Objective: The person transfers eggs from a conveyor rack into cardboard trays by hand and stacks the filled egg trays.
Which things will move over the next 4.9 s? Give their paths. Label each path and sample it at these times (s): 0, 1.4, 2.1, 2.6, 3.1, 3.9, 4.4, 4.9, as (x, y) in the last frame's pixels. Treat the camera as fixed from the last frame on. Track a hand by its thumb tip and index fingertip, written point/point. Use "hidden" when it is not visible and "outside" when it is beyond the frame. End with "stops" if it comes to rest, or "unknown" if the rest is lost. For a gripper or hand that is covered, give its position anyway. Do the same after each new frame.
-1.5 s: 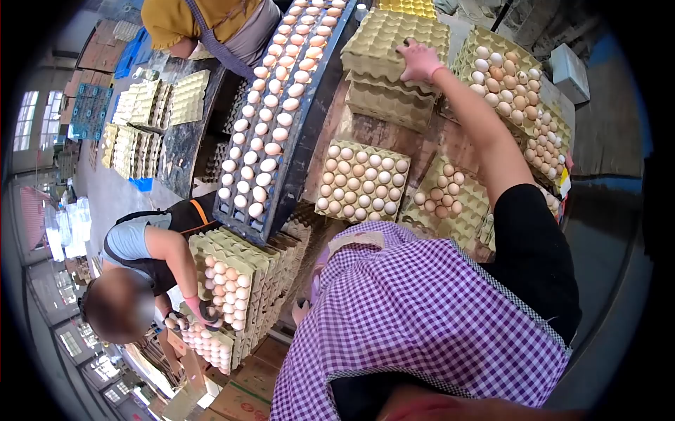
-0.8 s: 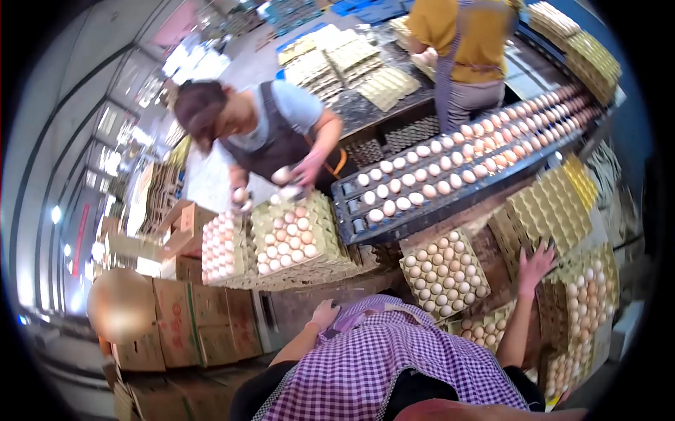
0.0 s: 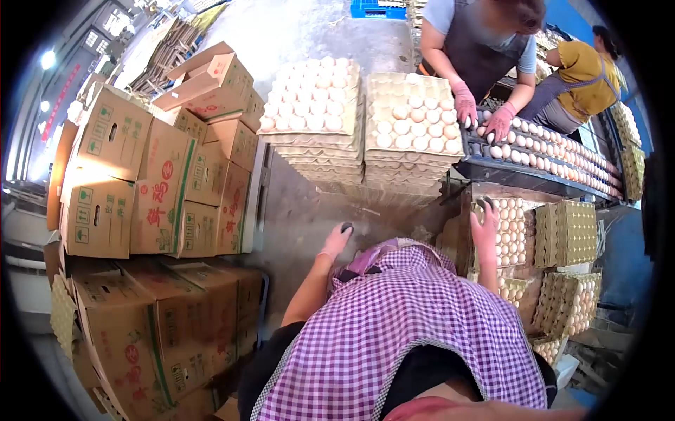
stack of filled egg trays: (311, 103) outside (304, 1) (306, 54) (390, 346) (448, 156) (446, 159) (448, 136)
left hand: (351, 229)/(347, 225) (317, 79)/(334, 83) (284, 110)/(302, 112) (281, 186)/(302, 185) (314, 330)/(325, 327) (390, 177)/(394, 177) (390, 176)/(395, 175) (376, 178)/(383, 178)

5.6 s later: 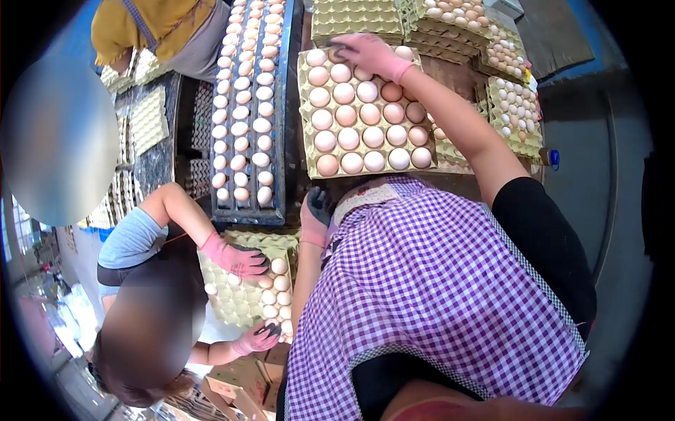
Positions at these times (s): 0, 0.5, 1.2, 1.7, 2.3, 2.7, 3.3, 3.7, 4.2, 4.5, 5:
pair of light brown eggs: (327, 65) (334, 70) (296, 134) (278, 168) (289, 184) (304, 179) (343, 166) (355, 160) (370, 154) (377, 108) (385, 122)
pair of beige eggs: hidden hidden hidden hidden (322, 120) (341, 109) (430, 138) (400, 141) (425, 159) (426, 133) (418, 129)
white egg: (399, 159) (399, 159) (399, 159) (399, 159) (399, 159) (399, 159) (399, 159) (412, 139) (418, 135) (408, 114) (404, 123)
pale pink egg: (421, 158) (421, 158) (421, 158) (421, 158) (421, 158) (421, 158) (421, 158) (432, 140) (438, 136) (426, 122) (412, 119)
left hand: (305, 193)/(314, 184) (288, 187)/(291, 173) (274, 164)/(295, 137) (276, 166)/(275, 148) (283, 181)/(277, 164) (316, 186)/(286, 157) (351, 155)/(350, 140) (376, 152)/(379, 133) (390, 144)/(379, 129) (400, 128)/(388, 111) (408, 122)/(407, 111)
right hand: (337, 51)/(330, 38) (330, 77)/(328, 66) (295, 144)/(303, 125) (342, 64)/(341, 46) (320, 129)/(322, 116) (343, 112)/(346, 101) (429, 132)/(422, 114) (402, 152)/(403, 129) (423, 143)/(416, 133) (416, 131)/(423, 127) (419, 124)/(420, 115)

